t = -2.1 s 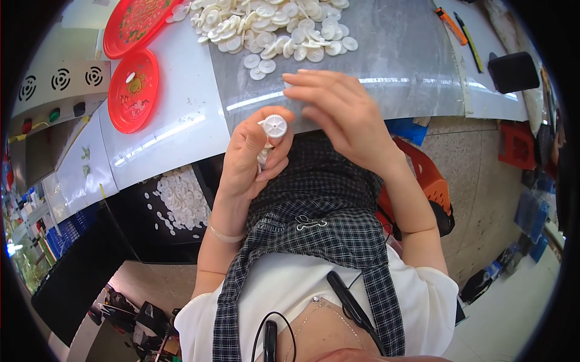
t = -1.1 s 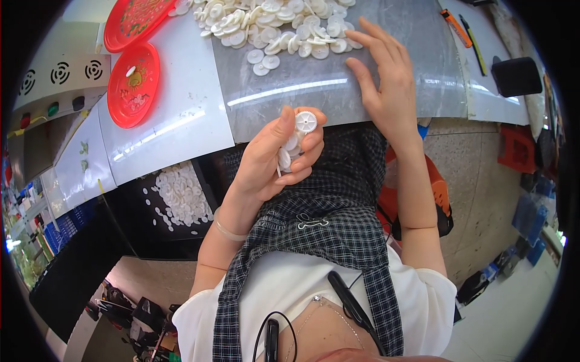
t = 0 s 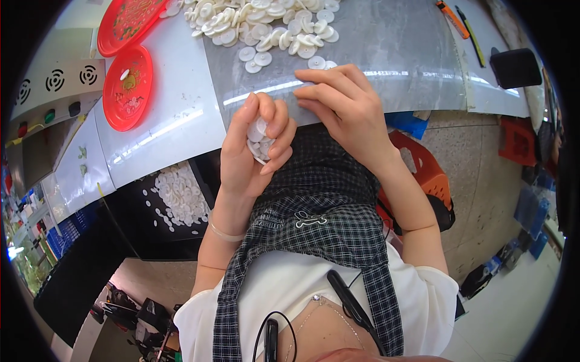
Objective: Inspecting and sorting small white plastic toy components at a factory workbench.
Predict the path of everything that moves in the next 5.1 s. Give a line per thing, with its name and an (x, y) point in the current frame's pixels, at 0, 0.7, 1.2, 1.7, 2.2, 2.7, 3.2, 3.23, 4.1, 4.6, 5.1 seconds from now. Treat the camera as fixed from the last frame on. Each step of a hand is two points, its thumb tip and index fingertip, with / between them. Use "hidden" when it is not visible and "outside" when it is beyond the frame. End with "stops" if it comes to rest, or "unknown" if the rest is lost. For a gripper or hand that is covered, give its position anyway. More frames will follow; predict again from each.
handful of white plastic gears: (260, 141) (271, 131) (265, 126) (277, 127) (270, 118) (270, 123) (264, 128) (264, 127) (268, 117) (264, 126) (263, 117)
white plastic gear: (307, 105) (304, 122) (297, 113) hidden hidden hidden hidden hidden hidden hidden hidden
white plastic gear: (330, 65) (330, 72) (331, 77) (298, 117) hidden hidden hidden hidden hidden hidden hidden
white plastic gear: (316, 63) (316, 63) (316, 63) (316, 63) (317, 80) (313, 108) (287, 121) (286, 120) hidden hidden hidden
white plastic gear: hidden hidden hidden hidden hidden hidden hidden hidden (304, 85) (284, 111) hidden
white plastic gear: hidden hidden hidden hidden hidden hidden hidden hidden (313, 66) (311, 75) (310, 96)
left hand: (247, 94)/(264, 120) (310, 138)/(309, 110) (303, 127)/(296, 98) (314, 134)/(304, 106) (280, 119)/(278, 109) (313, 128)/(293, 109) (285, 137)/(293, 104) (283, 138)/(293, 104) (289, 113)/(294, 103) (290, 126)/(294, 99) (289, 123)/(280, 91)
right hand: (308, 102)/(305, 90) (313, 121)/(319, 85) (327, 86)/(336, 66) (313, 119)/(312, 104) (321, 85)/(320, 75) (312, 111)/(314, 71) (319, 74)/(307, 47) (316, 75)/(305, 52) (319, 92)/(316, 83) (315, 82)/(313, 69) (312, 102)/(319, 76)

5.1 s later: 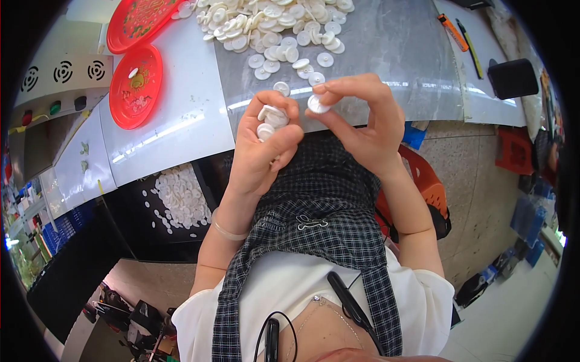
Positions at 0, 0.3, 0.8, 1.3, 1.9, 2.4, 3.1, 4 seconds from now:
handful of white plastic gears: (271, 122) (279, 129) (266, 125) (145, 122) (258, 134) (251, 133) (234, 127) (241, 132)
white plastic gear: (318, 103) (307, 120) (288, 111) (131, 72) stops
white plastic gear: (316, 79) (316, 79) (317, 81) (318, 88) (289, 129) (282, 123) hidden hidden
white plastic gear: (281, 89) (281, 89) (281, 89) (281, 89) (281, 89) (272, 95) (274, 109) (262, 116)
white plastic gear: (305, 71) (305, 71) (305, 71) (305, 71) (305, 71) (305, 71) (305, 71) (293, 78)
left hand: (296, 128)/(289, 98) (319, 135)/(302, 111) (297, 123)/(284, 105) (159, 102)/(154, 92) (299, 144)/(290, 115) (288, 137)/(276, 111) (251, 124)/(246, 98) (255, 129)/(270, 103)
right hand: (318, 110)/(327, 85) (310, 126)/(320, 106) (321, 89)/(317, 73) (318, 98)/(317, 80) (298, 133)/(296, 114) (297, 103)/(293, 93) (280, 119)/(282, 112) (303, 98)/(304, 87)

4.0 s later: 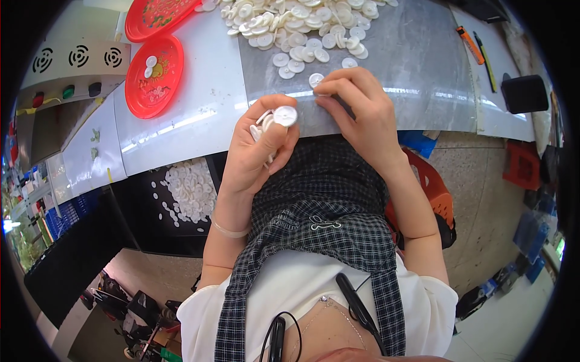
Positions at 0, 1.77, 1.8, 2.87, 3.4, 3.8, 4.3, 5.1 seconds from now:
handful of white plastic gears: (264, 129) (277, 129) (278, 129) hidden hidden hidden hidden hidden
white plastic gear: (316, 81) (310, 111) (309, 112) hidden hidden hidden hidden hidden
white plastic gear: hidden hidden hidden (297, 69) (302, 111) (284, 121) (270, 115) (240, 72)
left hand: (279, 128)/(293, 104) (300, 127)/(299, 98) (302, 129)/(301, 100) (180, 195)/(168, 180) (288, 125)/(294, 96) (262, 115)/(290, 104) (249, 108)/(276, 99) (230, 70)/(244, 64)
right hand: (324, 101)/(326, 90) (315, 124)/(328, 82) (314, 126)/(330, 79) (309, 76)/(304, 65) (312, 108)/(311, 79) (303, 91)/(286, 76) (313, 92)/(309, 81) (322, 87)/(333, 74)

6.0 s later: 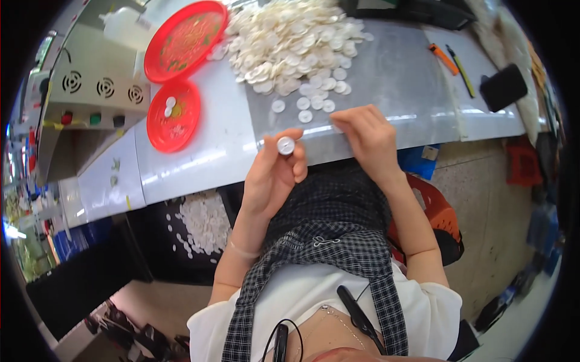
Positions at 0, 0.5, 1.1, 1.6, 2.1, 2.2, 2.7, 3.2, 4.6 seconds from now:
handful of white plastic gears: hidden (303, 160) (298, 172) (294, 166) (270, 162) (275, 161) (290, 170) (305, 179) (277, 161)
white plastic gear: (338, 127) (314, 150) (297, 149) hidden hidden hidden hidden hidden hidden
white plastic gear: hidden hidden (324, 118) (307, 158) (285, 152) (278, 155) hidden hidden hidden
white plastic gear: (305, 116) (305, 116) (305, 116) (305, 116) (311, 129) (322, 125) (325, 124) (310, 157) hidden
white plastic gear: hidden hidden hidden hidden hidden hidden (311, 104) (311, 104) (290, 150)
white plastic gear: (304, 103) (304, 103) (304, 103) (304, 103) (304, 103) (304, 103) (304, 103) (304, 103) (304, 120)
left hand: (258, 137)/(296, 130) (288, 144)/(321, 144) (278, 141)/(312, 148) (306, 164)/(315, 155) (295, 164)/(287, 153) (291, 159)/(287, 148) (294, 153)/(300, 154) (291, 146)/(324, 165) (286, 159)/(297, 152)
right hand: (343, 124)/(339, 116) (324, 138)/(326, 121) (326, 121)/(324, 112) (311, 164)/(310, 128) (311, 137)/(305, 124) (315, 134)/(311, 121) (327, 130)/(325, 117) (321, 143)/(315, 125) (311, 129)/(307, 120)

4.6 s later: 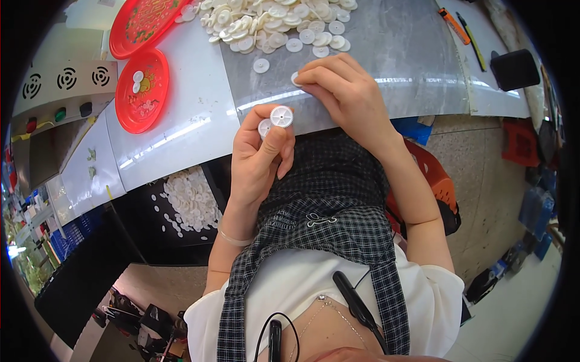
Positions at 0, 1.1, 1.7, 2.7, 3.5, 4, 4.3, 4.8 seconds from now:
handful of white plastic gears: (266, 129) (296, 144) (266, 135) (259, 148) (283, 151) (291, 153) (287, 154) (277, 139)
white plastic gear: (297, 79) (300, 128) (263, 130) hidden hidden hidden hidden hidden
white plastic gear: hidden (298, 78) (301, 105) hidden hidden hidden hidden hidden
white plastic gear: hidden hidden hidden (311, 86) (285, 118) hidden hidden hidden
white plastic gear: hidden hidden hidden hidden hidden hidden (337, 93) (334, 109)
left hand: (278, 127)/(291, 118) (275, 120)/(313, 117) (279, 139)/(282, 106) (268, 121)/(270, 124) (258, 110)/(308, 123) (280, 117)/(318, 127) (271, 111)/(315, 124) (250, 109)/(290, 115)
right hand: (307, 90)/(302, 79) (303, 144)/(300, 79) (304, 111)/(300, 82) (315, 83)/(307, 71) (328, 83)/(322, 71) (315, 112)/(309, 89) (330, 95)/(332, 83) (337, 126)/(334, 101)

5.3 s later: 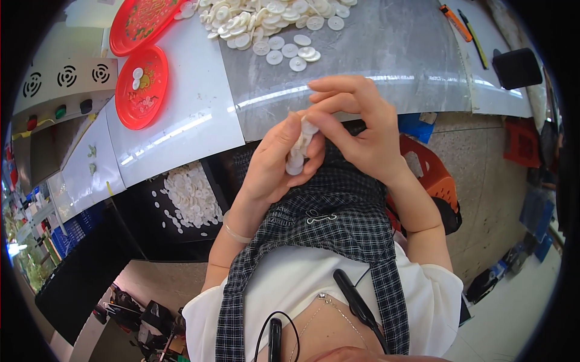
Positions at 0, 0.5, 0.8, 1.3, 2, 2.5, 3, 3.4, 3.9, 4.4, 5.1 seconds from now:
handful of white plastic gears: (296, 152) (287, 151) (288, 142) (288, 148) (269, 127) (259, 129) (261, 136) (269, 135) (264, 131) (273, 133) (263, 131)
white plastic gear: (309, 124) (293, 118) hidden hidden hidden hidden hidden hidden hidden hidden hidden
white plastic gear: (307, 52) (312, 58) (321, 79) (297, 120) hidden hidden hidden hidden hidden hidden hidden
white plastic gear: (314, 57) (314, 57) (314, 57) (311, 83) (304, 115) (282, 120) hidden hidden hidden hidden hidden
white plastic gear: (297, 64) (297, 64) (297, 64) (297, 64) (297, 64) (304, 78) (309, 89) (291, 127) (284, 123) hidden hidden
white plastic gear: (290, 51) (290, 51) (290, 51) (290, 51) (290, 51) (290, 51) (290, 51) (290, 51) (294, 74) (292, 75) (293, 83)
white plastic gear: (302, 40) (302, 40) (302, 40) (302, 40) (302, 40) (302, 40) (302, 40) (302, 40) (306, 77) (309, 115) hidden
left hand: (288, 111)/(325, 124) (267, 107)/(312, 114) (275, 110)/(307, 105) (271, 110)/(315, 111) (283, 129)/(283, 101) (293, 132)/(281, 105) (263, 125)/(257, 111) (305, 146)/(299, 118) (301, 137)/(292, 111) (288, 126)/(293, 108) (237, 105)/(280, 96)
right hand: (323, 112)/(319, 86) (317, 71)/(318, 57) (326, 89)/(332, 56) (318, 111)/(311, 85) (309, 122)/(309, 85) (307, 92)/(296, 81) (305, 99)/(304, 80) (298, 136)/(288, 114) (314, 91)/(306, 76) (316, 126)/(319, 71) (307, 86)/(298, 76)

